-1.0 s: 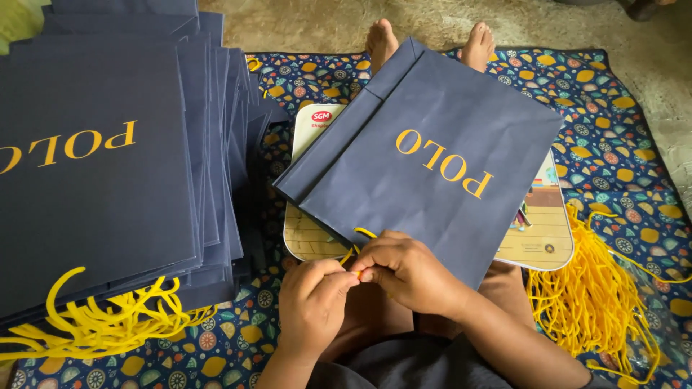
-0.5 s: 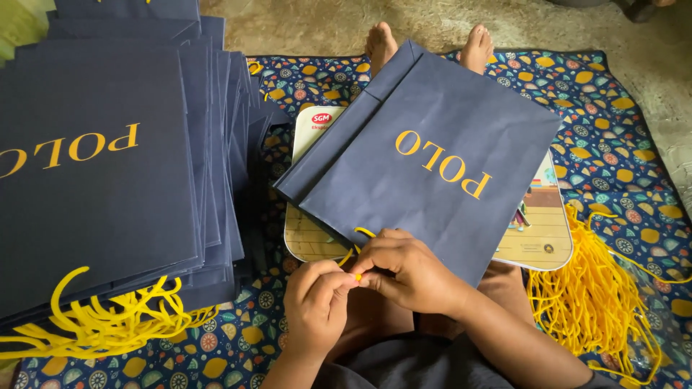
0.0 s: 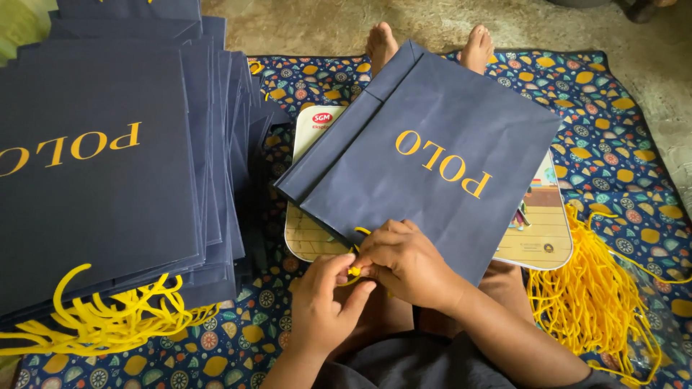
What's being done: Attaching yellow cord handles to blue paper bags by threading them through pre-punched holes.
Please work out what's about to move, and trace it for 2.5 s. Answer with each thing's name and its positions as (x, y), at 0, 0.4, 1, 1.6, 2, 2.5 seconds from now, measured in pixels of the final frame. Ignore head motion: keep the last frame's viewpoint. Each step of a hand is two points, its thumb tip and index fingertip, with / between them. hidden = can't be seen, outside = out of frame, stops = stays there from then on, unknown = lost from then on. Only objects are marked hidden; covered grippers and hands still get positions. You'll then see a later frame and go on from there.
navy POLO paper bag: (432, 173) (432, 173) (429, 181) (432, 181) (430, 191) (199, 145)
yellow cord handle: (356, 265) (358, 261) (375, 231) (415, 210) (424, 217) (245, 183)
left hand: (370, 281)/(352, 261) (361, 283)/(355, 291) (387, 269)/(348, 205) (347, 260)/(315, 223) (316, 260)/(313, 246) (133, 259)/(99, 242)
right hand: (357, 266)/(354, 267) (373, 253)/(359, 271) (383, 239)/(381, 228) (432, 328)/(409, 254) (474, 297)/(443, 283) (356, 279)/(315, 265)

